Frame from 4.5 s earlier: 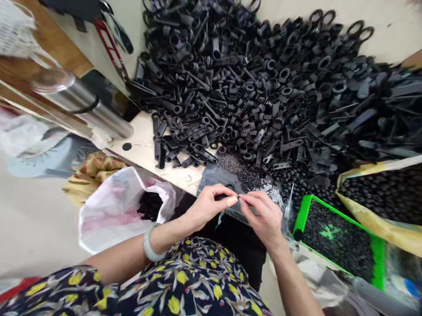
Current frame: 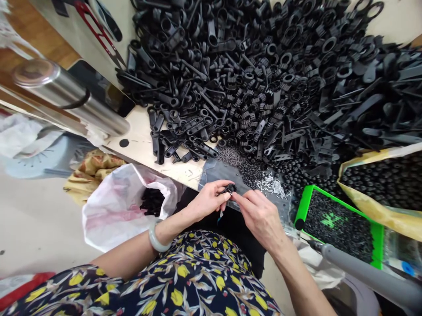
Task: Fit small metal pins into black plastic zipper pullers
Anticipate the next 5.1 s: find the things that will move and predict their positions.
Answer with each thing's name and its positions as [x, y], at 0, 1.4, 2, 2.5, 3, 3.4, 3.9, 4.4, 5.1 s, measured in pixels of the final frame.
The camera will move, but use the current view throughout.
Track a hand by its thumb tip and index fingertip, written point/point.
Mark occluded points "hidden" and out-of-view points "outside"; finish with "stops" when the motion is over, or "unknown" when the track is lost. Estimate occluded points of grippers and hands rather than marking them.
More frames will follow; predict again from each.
black plastic zipper puller: [228, 190] [229, 192] [219, 178] [212, 171] [169, 146] [156, 132] [152, 130] [152, 136] [152, 136]
left hand: [235, 195]/[235, 185] [231, 197]/[237, 187] [216, 181]/[226, 175] [205, 173]/[216, 165] [163, 150]/[171, 140] [155, 135]/[156, 124] [153, 138]/[153, 126] [235, 187]/[235, 195] [228, 170]/[230, 178]
right hand: [240, 202]/[232, 195] [239, 201]/[235, 205] [254, 191]/[248, 192] [232, 168]/[230, 167] [228, 166]/[229, 166] [227, 167]/[228, 169] [229, 174]/[229, 176] [236, 192]/[233, 191] [236, 175]/[233, 176]

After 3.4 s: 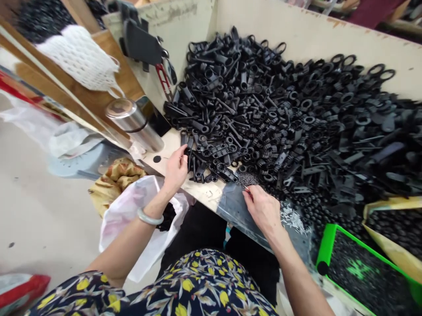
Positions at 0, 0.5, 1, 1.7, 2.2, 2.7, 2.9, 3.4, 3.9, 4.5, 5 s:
black plastic zipper puller: hidden hidden hidden hidden hidden hidden hidden hidden hidden [235, 209] [246, 213]
left hand: [186, 156]/[188, 146] [186, 159]/[187, 148] [258, 215]/[256, 224] [251, 198]/[251, 205] [253, 203]/[252, 212] [256, 202]/[254, 214] [258, 203]/[256, 213] [259, 205]/[257, 215] [232, 182]/[240, 171] [229, 207]/[243, 213] [243, 211]/[255, 205]
right hand: [247, 192]/[247, 194] [248, 200]/[248, 201] [257, 221]/[255, 220] [258, 203]/[255, 203] [256, 210]/[253, 209] [260, 209]/[257, 207] [260, 211]/[256, 208] [258, 214]/[253, 211] [267, 208]/[264, 206] [260, 213]/[256, 212] [263, 213]/[260, 214]

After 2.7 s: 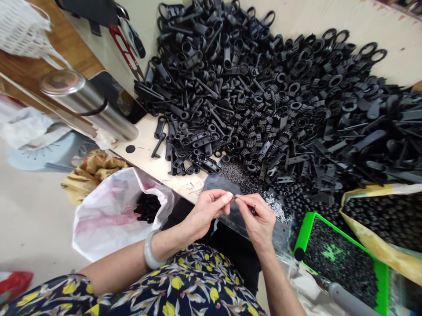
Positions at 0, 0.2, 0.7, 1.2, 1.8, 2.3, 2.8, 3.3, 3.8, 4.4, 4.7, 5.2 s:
black plastic zipper puller: hidden hidden hidden hidden [214, 203] [225, 206] [227, 207] [228, 210] [224, 207] stops
left hand: [234, 194]/[232, 206] [236, 195]/[235, 205] [237, 197]/[235, 207] [212, 173]/[220, 161] [207, 200]/[222, 205] [220, 203]/[234, 197] [234, 216]/[235, 196] [237, 221]/[238, 214] [236, 217]/[234, 214] [228, 217]/[233, 210] [229, 214]/[232, 210] [226, 210]/[228, 211]
right hand: [239, 201]/[236, 198] [239, 202]/[235, 200] [238, 206]/[233, 203] [246, 200]/[243, 198] [239, 205]/[235, 204] [242, 205]/[239, 206] [244, 210]/[241, 208] [238, 214]/[233, 209] [235, 214]/[229, 207] [233, 211]/[229, 206] [234, 211]/[229, 208] [231, 210]/[229, 213]

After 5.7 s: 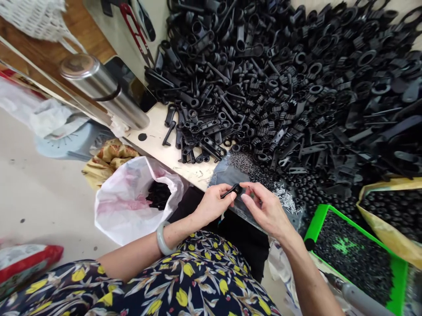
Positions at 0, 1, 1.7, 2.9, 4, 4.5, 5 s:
black plastic zipper puller: [231, 190] [231, 190] [234, 195] [168, 136] stops
black plastic zipper puller: hidden hidden hidden [226, 173] [225, 175] [232, 181] [236, 190]
left hand: [238, 195]/[238, 196] [238, 192]/[237, 196] [236, 198]/[237, 200] [224, 181]/[223, 175] [229, 182]/[230, 168] [235, 187]/[238, 176] [240, 199]/[243, 189]
right hand: [244, 196]/[240, 188] [248, 204]/[240, 194] [255, 208]/[240, 204] [230, 187]/[230, 192] [248, 181]/[244, 181] [235, 184]/[233, 180] [241, 194]/[236, 189]

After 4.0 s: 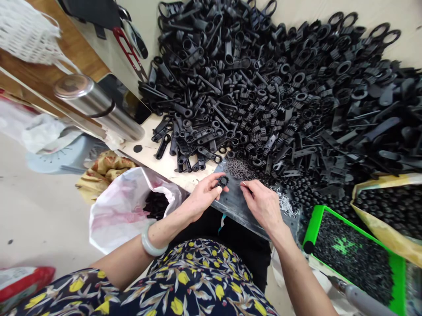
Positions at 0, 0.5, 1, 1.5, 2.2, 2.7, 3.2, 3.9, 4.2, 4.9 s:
black plastic zipper puller: [221, 183] [228, 187] [233, 197] [231, 197] [230, 198] [230, 197] [224, 186] [221, 179] [224, 185] [227, 192]
small metal pin: hidden hidden hidden hidden hidden hidden hidden [248, 187] [245, 191] [243, 197]
left hand: [225, 189]/[226, 175] [231, 194]/[234, 183] [237, 206]/[240, 195] [239, 206]/[239, 198] [239, 205]/[241, 198] [239, 204]/[241, 197] [234, 192]/[233, 187] [235, 183]/[228, 186] [241, 192]/[235, 195] [245, 195]/[238, 200]
right hand: [244, 187]/[240, 187] [231, 190]/[229, 187] [238, 201]/[233, 195] [236, 201]/[231, 195] [239, 199]/[232, 194] [236, 200]/[232, 194] [256, 196]/[252, 192] [251, 189]/[250, 193] [249, 192]/[246, 192] [247, 200]/[244, 199]

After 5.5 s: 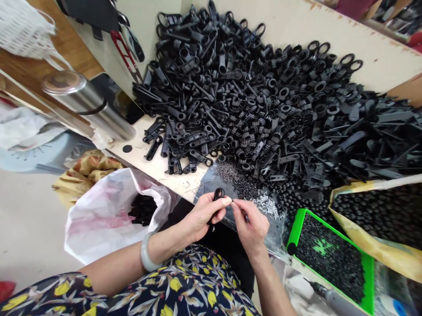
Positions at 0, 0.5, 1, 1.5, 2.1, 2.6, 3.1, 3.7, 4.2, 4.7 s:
black plastic zipper puller: [218, 197] [216, 198] [218, 199] [226, 195] [225, 197] [225, 197] [228, 198] [221, 194] [219, 197] [219, 197]
left hand: [233, 198]/[228, 205] [231, 201]/[223, 206] [233, 206]/[226, 207] [226, 199]/[225, 200] [222, 199]/[224, 198] [223, 199]/[226, 197] [223, 199]/[225, 199] [234, 202]/[229, 204] stops
right hand: [234, 206]/[232, 203] [234, 208]/[229, 206] [237, 207]/[230, 204] [236, 196]/[231, 194] [239, 201]/[236, 202] [238, 202]/[234, 202] [241, 202]/[236, 203] [240, 207]/[233, 205] [236, 209]/[231, 207] [235, 205]/[235, 203]

